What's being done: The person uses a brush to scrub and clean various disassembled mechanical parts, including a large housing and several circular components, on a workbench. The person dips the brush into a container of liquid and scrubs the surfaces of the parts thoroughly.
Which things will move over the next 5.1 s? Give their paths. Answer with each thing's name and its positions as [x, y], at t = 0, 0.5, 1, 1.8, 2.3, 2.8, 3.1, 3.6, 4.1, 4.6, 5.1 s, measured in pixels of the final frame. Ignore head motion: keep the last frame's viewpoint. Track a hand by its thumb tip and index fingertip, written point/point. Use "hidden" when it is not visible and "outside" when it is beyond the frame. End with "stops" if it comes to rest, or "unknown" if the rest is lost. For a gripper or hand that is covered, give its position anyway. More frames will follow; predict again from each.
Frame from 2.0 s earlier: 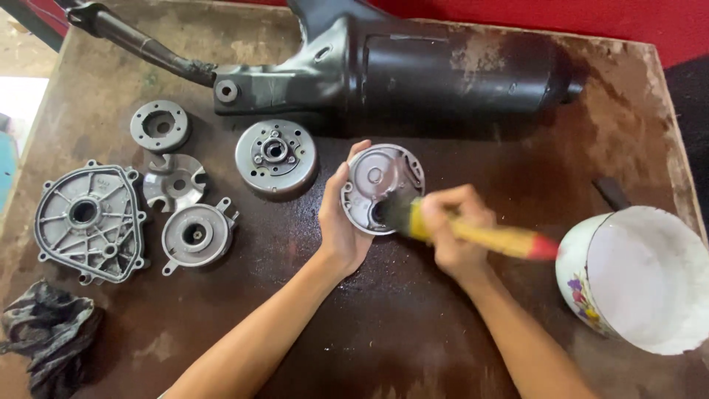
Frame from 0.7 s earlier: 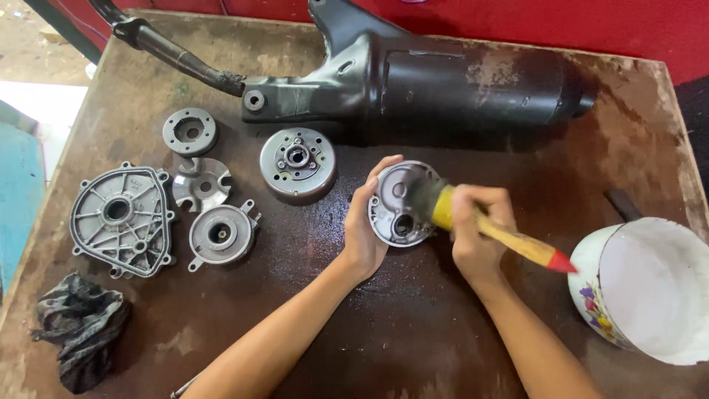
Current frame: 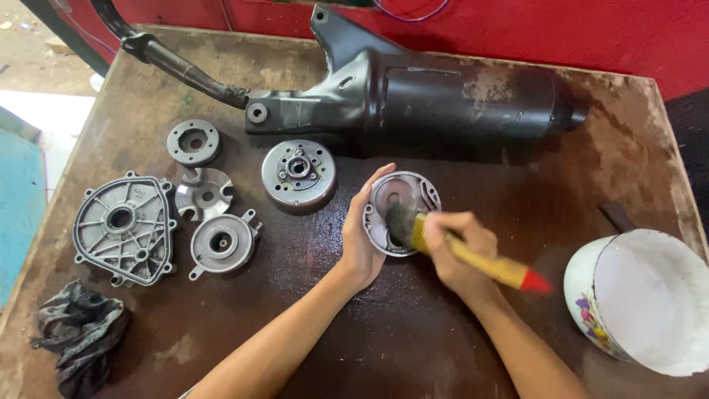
yellow paintbrush with red tip: [465, 253] [453, 259] [451, 257] [454, 259] [461, 257] [475, 252] [479, 249] [464, 250] [447, 242] [451, 246] [448, 250]
left hand: [366, 185]/[394, 165] [373, 185]/[393, 162] [377, 181]/[399, 162] [373, 179]/[405, 163] [363, 178]/[395, 160] [357, 175]/[389, 156] [358, 178]/[389, 158] [350, 175]/[383, 156] [351, 174]/[383, 155] [359, 177]/[390, 156] [354, 176]/[383, 154]
right hand: [431, 225]/[435, 222] [416, 234]/[420, 227] [414, 228]/[419, 226] [416, 224]/[423, 219] [428, 228]/[430, 222] [435, 226]/[437, 225] [445, 222]/[445, 228] [429, 226]/[432, 225] [415, 222]/[419, 215] [421, 219]/[426, 213] [414, 227]/[416, 220]

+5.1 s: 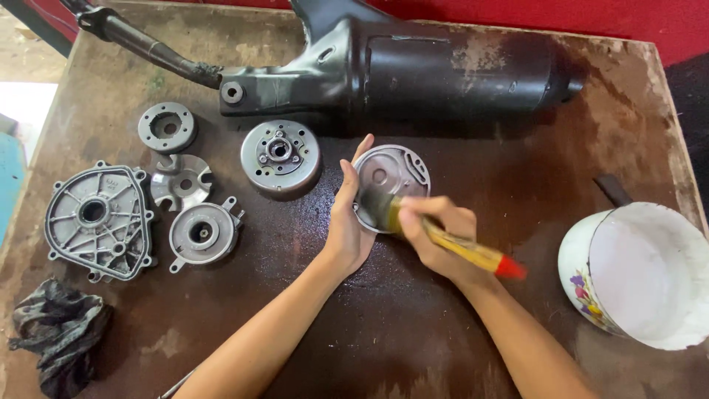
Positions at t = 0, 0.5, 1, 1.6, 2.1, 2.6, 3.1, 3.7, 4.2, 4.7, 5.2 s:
yellow paintbrush with red tip: [440, 237] [449, 232] [465, 232] [484, 221] [481, 220] [486, 219] [487, 215] [483, 221] [471, 211] [480, 209] [478, 209]
right hand: [404, 213]/[406, 206] [415, 208]/[421, 202] [429, 201]/[434, 202] [450, 190]/[453, 192] [448, 192]/[449, 196] [455, 192]/[453, 196] [455, 182]/[465, 182] [453, 186]/[468, 184] [443, 182]/[457, 175] [454, 176]/[461, 174] [453, 175]/[460, 171]

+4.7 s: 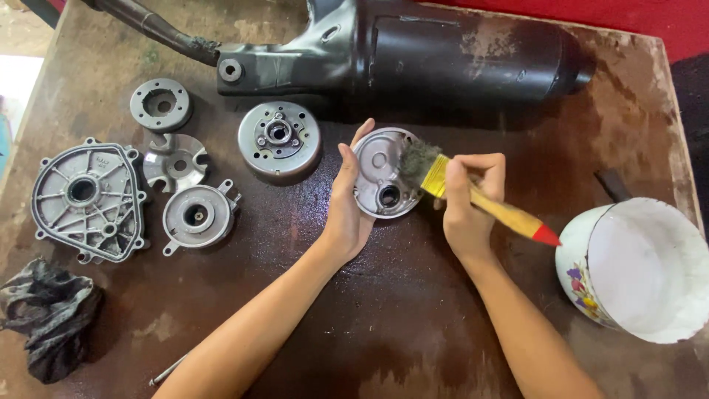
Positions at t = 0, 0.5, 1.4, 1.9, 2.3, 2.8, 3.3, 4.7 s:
yellow paintbrush with red tip: [479, 199] [477, 198] [466, 215] [466, 221] [479, 201] [475, 201] [467, 208] [469, 194]
right hand: [454, 164]/[460, 163] [453, 164]/[459, 159] [433, 187]/[438, 190] [430, 198]/[437, 199] [453, 167]/[458, 167] [449, 167]/[454, 165] [437, 180]/[443, 180] [443, 164]/[448, 159]

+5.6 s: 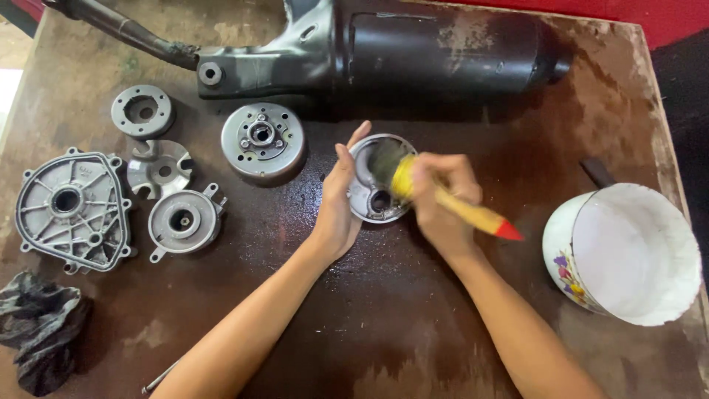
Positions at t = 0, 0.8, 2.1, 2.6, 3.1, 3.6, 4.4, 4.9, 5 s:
round silver metal cover: [382, 178] [379, 174] [378, 175] [371, 171] [369, 170] [372, 172] [388, 180] stops
yellow paintbrush with red tip: [444, 198] [460, 207] [460, 220] [459, 217] [457, 206] [454, 199] [428, 223] [421, 228] [435, 213]
left hand: [335, 146]/[369, 124] [326, 144]/[359, 119] [323, 147]/[356, 121] [315, 148]/[345, 120] [313, 147]/[343, 119] [318, 146]/[349, 119] [338, 149]/[375, 126] [335, 150]/[379, 129] [331, 151]/[376, 128]
right hand: [418, 170]/[422, 169] [425, 186]/[424, 190] [422, 199]/[424, 200] [424, 192]/[426, 193] [430, 177]/[434, 177] [427, 171]/[432, 166] [396, 194]/[401, 186] [387, 197]/[390, 186] [404, 180]/[402, 173]

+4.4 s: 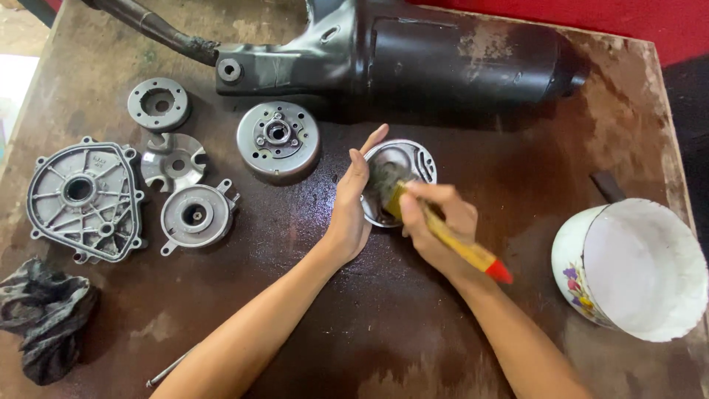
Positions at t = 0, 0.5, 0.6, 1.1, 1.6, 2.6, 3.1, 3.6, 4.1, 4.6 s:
yellow paintbrush with red tip: [436, 227] [431, 232] [444, 218] [442, 216] [427, 221] [443, 215] [455, 207] [461, 194] [451, 199] [449, 187]
right hand: [406, 197]/[411, 189] [398, 200]/[401, 189] [414, 184]/[413, 176] [411, 187]/[413, 177] [385, 202]/[399, 176] [412, 183]/[426, 166] [426, 173]/[433, 162] [432, 190]/[429, 165] [434, 185]/[446, 198] [433, 173]/[445, 186]

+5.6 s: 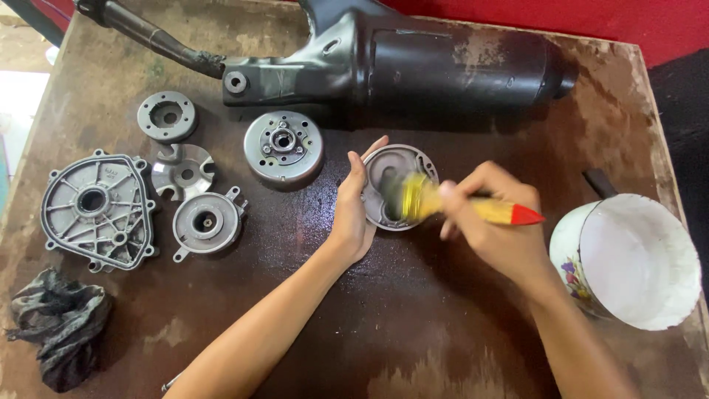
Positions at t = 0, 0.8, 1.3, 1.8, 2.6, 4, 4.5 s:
yellow paintbrush with red tip: [460, 206] [453, 214] [465, 231] [482, 225] [478, 247] [500, 229] [496, 233]
left hand: [348, 153]/[388, 139] [362, 157]/[413, 142] [359, 155]/[415, 137] [355, 157]/[409, 138] stops
right hand: [446, 191]/[454, 203] [449, 201]/[460, 209] [451, 212]/[461, 223] [467, 203]/[474, 218] [454, 232]/[464, 238] [482, 205]/[487, 217] [476, 209]/[483, 225]

